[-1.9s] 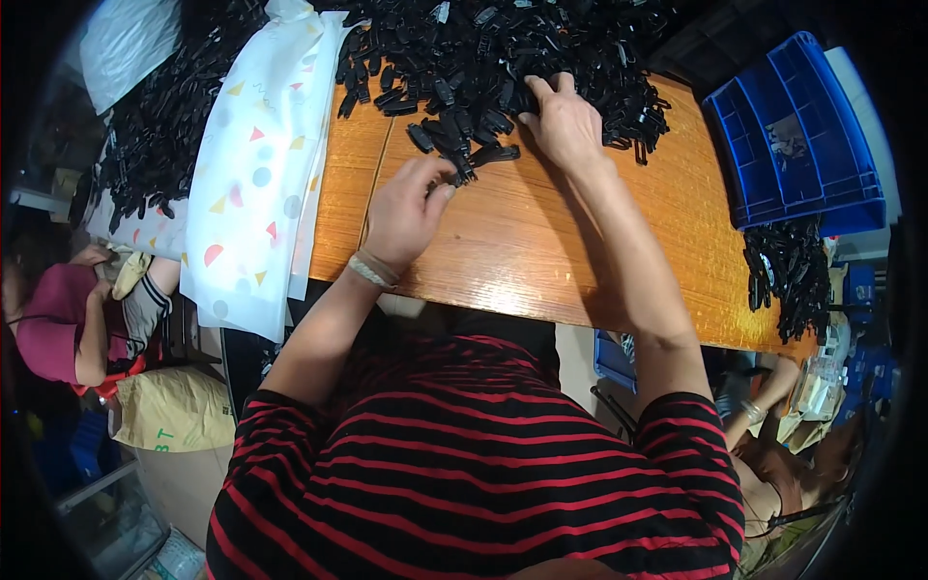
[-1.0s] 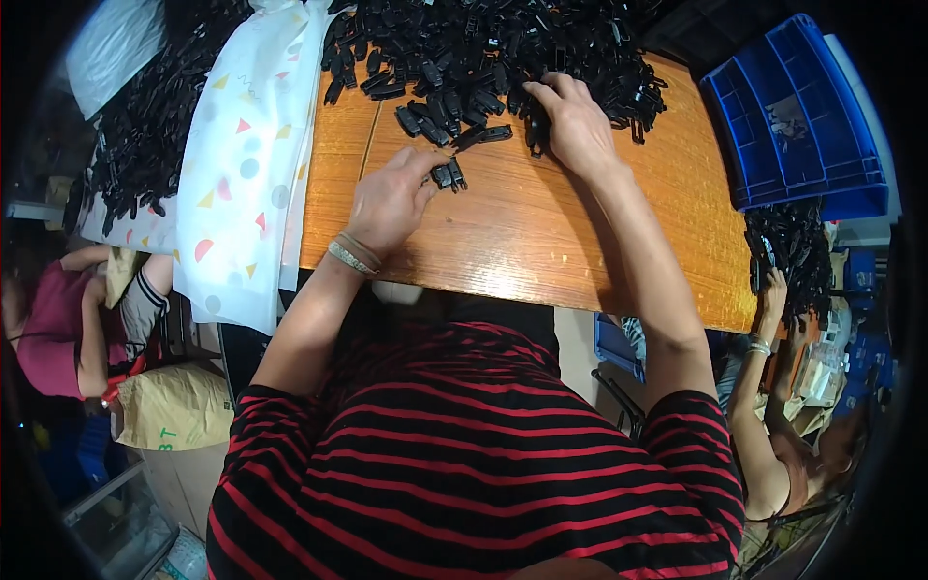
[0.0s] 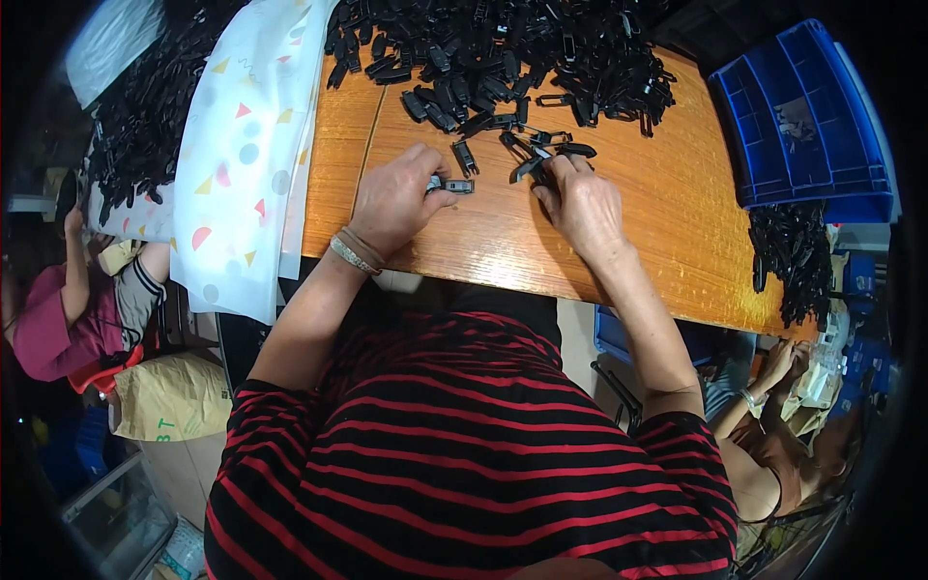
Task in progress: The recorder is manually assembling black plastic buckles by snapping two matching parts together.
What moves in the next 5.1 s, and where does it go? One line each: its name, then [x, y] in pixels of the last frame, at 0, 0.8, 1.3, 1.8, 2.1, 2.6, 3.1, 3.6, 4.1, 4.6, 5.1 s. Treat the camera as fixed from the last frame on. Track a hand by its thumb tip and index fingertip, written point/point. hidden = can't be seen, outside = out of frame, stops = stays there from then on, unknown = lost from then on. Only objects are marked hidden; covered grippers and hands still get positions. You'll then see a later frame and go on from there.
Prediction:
black plastic buckle body: [454, 186] [464, 183] [462, 178] [461, 169] [459, 168] [459, 182] [402, 231] hidden hidden hidden hidden
black plastic buckle frame: [542, 175] [521, 178] [487, 172] [483, 172] [483, 174] [474, 190] hidden hidden hidden hidden hidden
black plastic buckle frame: hidden hidden hidden hidden hidden hidden [521, 168] [521, 173] [560, 183] [493, 179] [491, 163]
left hand: [448, 195]/[441, 175] [462, 193]/[452, 177] [463, 177]/[469, 173] [461, 180]/[469, 164] [458, 178]/[464, 157] [463, 189]/[471, 164] [387, 200]/[414, 227] [313, 329]/[297, 335] [471, 157]/[436, 142] [463, 164]/[454, 158] [472, 178]/[481, 160]
right hand: [542, 189]/[553, 169] [530, 204]/[530, 183] [486, 185]/[496, 167] [486, 188]/[493, 169] [483, 191]/[491, 171] [465, 205]/[485, 179] [396, 254]/[409, 210] [508, 183]/[524, 167] [552, 193]/[569, 174] [486, 192]/[502, 179] [485, 181]/[494, 166]

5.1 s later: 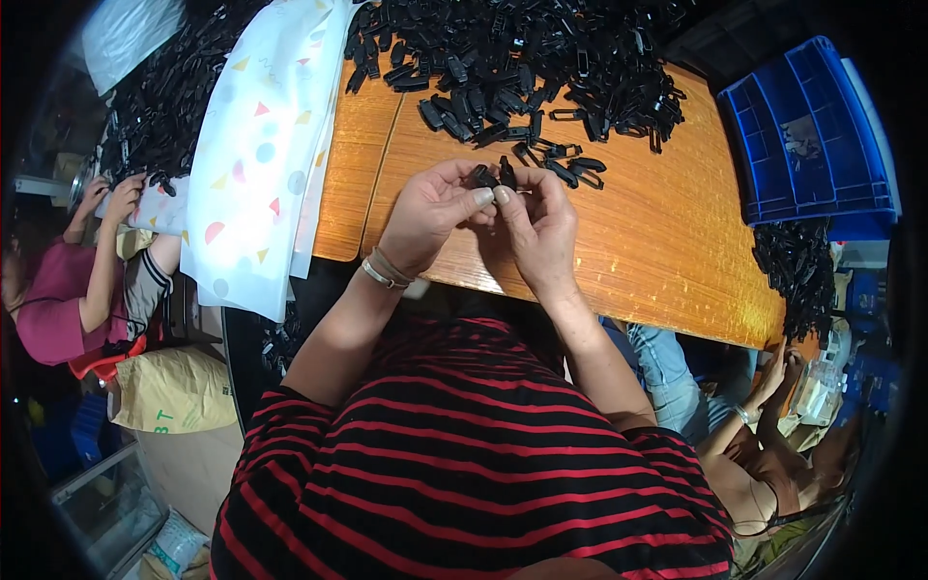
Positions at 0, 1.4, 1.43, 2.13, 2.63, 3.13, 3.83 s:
black plastic buckle body: [480, 178] [493, 204] [492, 200] hidden hidden hidden hidden
black plastic buckle body: hidden [493, 135] [493, 135] [496, 139] [493, 149] [496, 152] [441, 213]
left hand: [486, 188]/[495, 171] [480, 177]/[495, 200] [480, 174]/[495, 198] [494, 146]/[484, 128] [489, 155]/[493, 138] [491, 165]/[499, 148] [429, 179]/[450, 207]
right hand: [498, 191]/[507, 177] [468, 223]/[486, 192] [468, 223]/[486, 193] [532, 162]/[538, 140] [518, 173]/[525, 152] [508, 176]/[515, 151] [423, 231]/[444, 189]

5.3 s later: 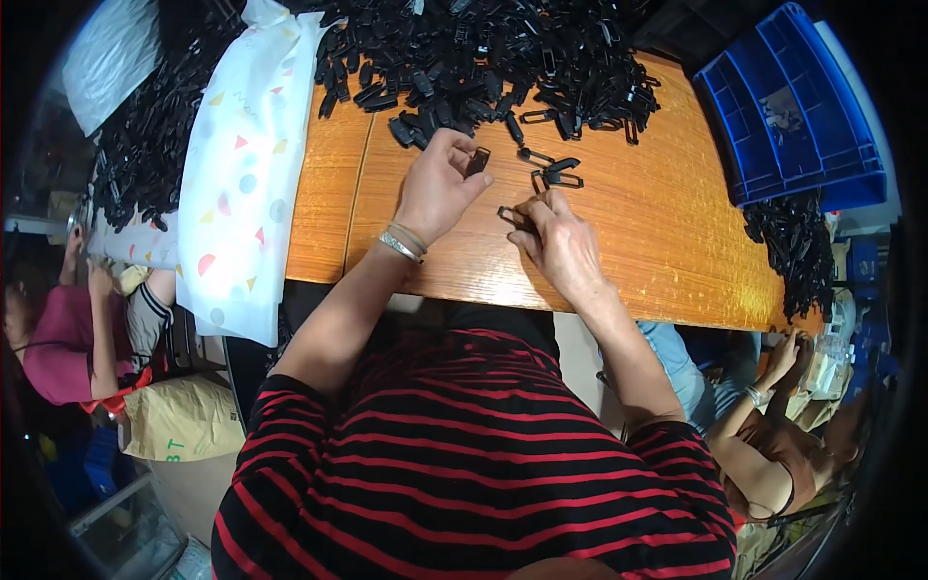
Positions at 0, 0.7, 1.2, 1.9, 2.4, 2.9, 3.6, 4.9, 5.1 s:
black plastic buckle body: [477, 162] [481, 174] [481, 175] [467, 212] hidden hidden hidden hidden hidden
black plastic buckle frame: [515, 217] [497, 181] [494, 182] hidden hidden hidden hidden hidden hidden
black plastic buckle body: [400, 132] [400, 132] [400, 132] [400, 132] [384, 140] [401, 142] [445, 171] hidden hidden
black plastic buckle frame: hidden hidden hidden [544, 188] [543, 193] [517, 203] [470, 176] hidden hidden
black plastic buckle frame: hidden hidden hidden [561, 166] [561, 166] [561, 166] [561, 166] [561, 166] [568, 184]
left hand: [484, 175]/[471, 151] [479, 180]/[487, 164] [477, 184]/[484, 164] [460, 185]/[479, 206] [395, 138]/[394, 137] [392, 146]/[392, 129] [444, 179]/[449, 158] [286, 321]/[284, 328] [299, 344]/[288, 342]
right hand: [518, 227]/[525, 214] [496, 194]/[506, 178] [495, 194]/[501, 173] [443, 229]/[466, 193] [542, 203]/[554, 183] [528, 202]/[532, 196] [477, 189]/[484, 172] [527, 199]/[535, 187] [553, 185]/[563, 179]

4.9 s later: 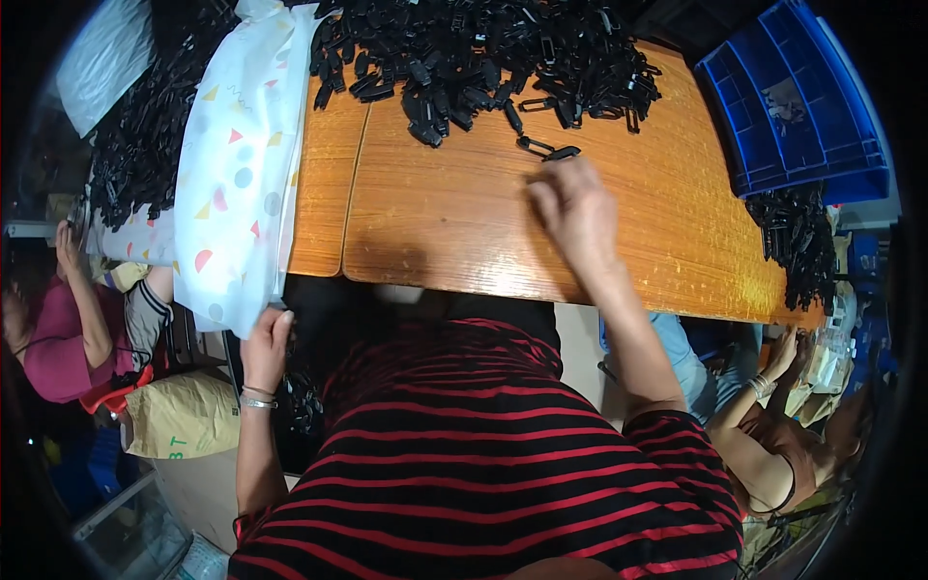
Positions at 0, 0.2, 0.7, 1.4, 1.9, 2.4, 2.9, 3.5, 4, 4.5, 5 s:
black plastic buckle body: [425, 133] [425, 133] [434, 130] [430, 151] [446, 162] [443, 186] [415, 188] hidden hidden hidden hidden
black plastic buckle frame: [563, 154] [572, 173] [503, 199] [480, 172] [460, 168] hidden hidden hidden hidden hidden hidden
black plastic buckle body: hidden hidden hidden hidden hidden [426, 125] [426, 125] [426, 136] [428, 140] [444, 148] [450, 157]
black plastic buckle frame: hidden [532, 139] [532, 139] [532, 139] [532, 139] [532, 139] [532, 139] [513, 146] [490, 183] [482, 166] [466, 163]
left hand: [285, 312]/[283, 319] [299, 335]/[288, 333] [426, 140]/[432, 125] [429, 162]/[431, 137] [443, 174]/[449, 150] [442, 181]/[460, 185] [411, 150]/[431, 172] [430, 140]/[434, 133] [434, 146]/[416, 142] [448, 156]/[446, 140] [451, 168]/[455, 145]
right hand: [531, 188]/[538, 175] [556, 174]/[567, 168] [513, 209]/[508, 194] [484, 184]/[493, 168] [465, 182]/[472, 165] [446, 210]/[465, 168] [477, 193]/[487, 167] [525, 161]/[515, 142] [499, 193]/[504, 176] [481, 180]/[492, 165] [469, 175]/[477, 158]

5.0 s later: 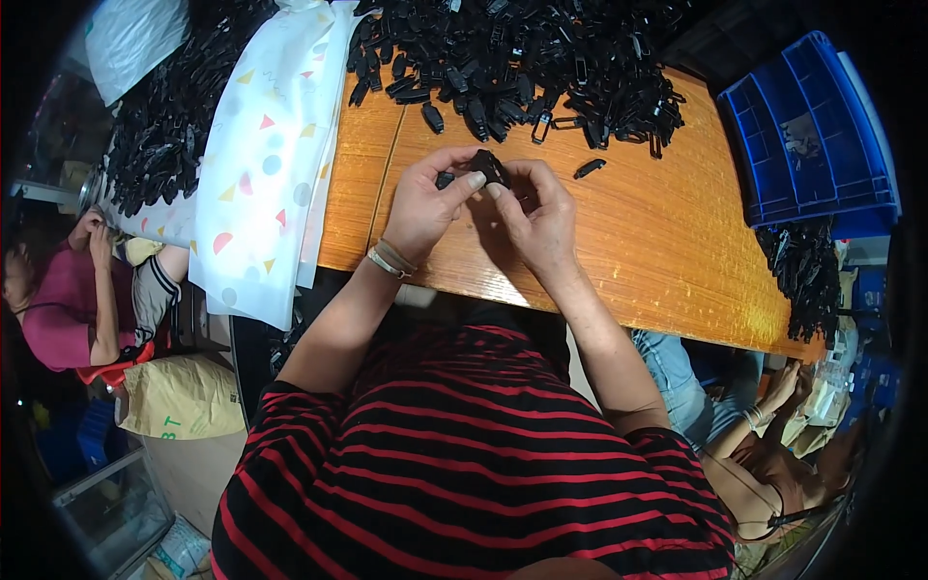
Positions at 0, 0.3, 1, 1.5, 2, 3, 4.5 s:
black plastic buckle body: [480, 165] [481, 174] [448, 225] hidden hidden hidden hidden
black plastic buckle body: [432, 117] [432, 117] [432, 117] [432, 117] [432, 119] [471, 157] hidden
black plastic buckle frame: [589, 168] [589, 168] [589, 168] [585, 167] [563, 192] [480, 161] hidden
left hand: [479, 176]/[484, 154] [479, 189]/[485, 163] [440, 197]/[462, 215] [298, 323]/[286, 321] [431, 115]/[407, 122] [470, 167]/[473, 146] [463, 126]/[479, 110]
right hand: [495, 185]/[504, 169] [490, 193]/[499, 180] [428, 241]/[443, 200] [589, 175]/[589, 158] [559, 200]/[577, 194] [488, 175]/[494, 155] [547, 137]/[539, 117]

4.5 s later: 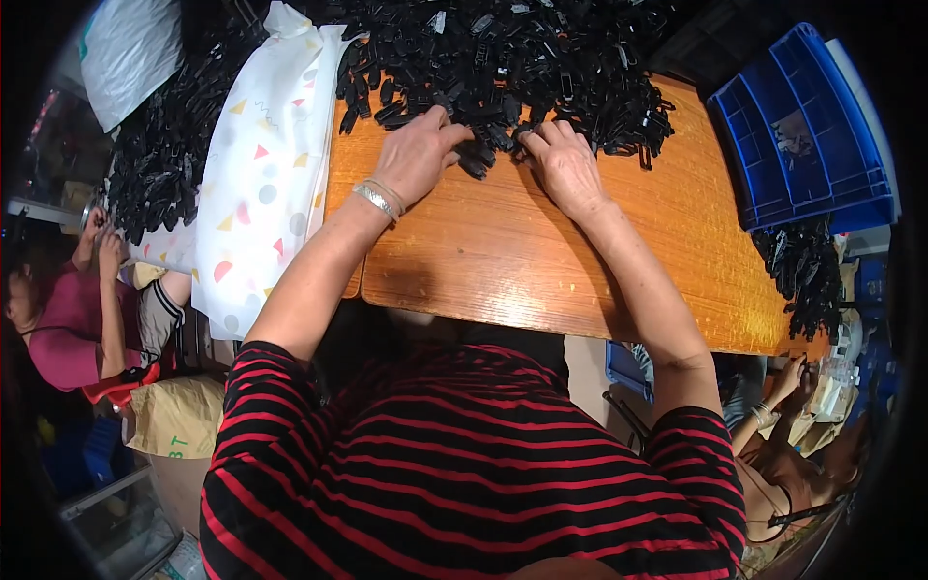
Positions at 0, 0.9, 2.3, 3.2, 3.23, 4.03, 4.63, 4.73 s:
black plastic buckle body: [473, 167] [482, 189] [473, 183] [470, 190] [470, 189] [399, 282] hidden hidden
black plastic buckle frame: [522, 149] [519, 189] [495, 184] [485, 198] [485, 198] hidden hidden hidden
left hand: [451, 149]/[466, 132] [474, 191]/[486, 173] [473, 196]/[481, 174] [468, 201]/[473, 178] [469, 202]/[473, 178] [391, 252]/[414, 272] [383, 341]/[383, 342] [416, 275]/[416, 273]
right hand: [535, 155]/[527, 135] [531, 195]/[528, 183] [493, 198]/[494, 184] [484, 211]/[489, 188] [483, 213]/[488, 189] [400, 307]/[393, 251] [570, 145]/[563, 135] [568, 146]/[561, 135]

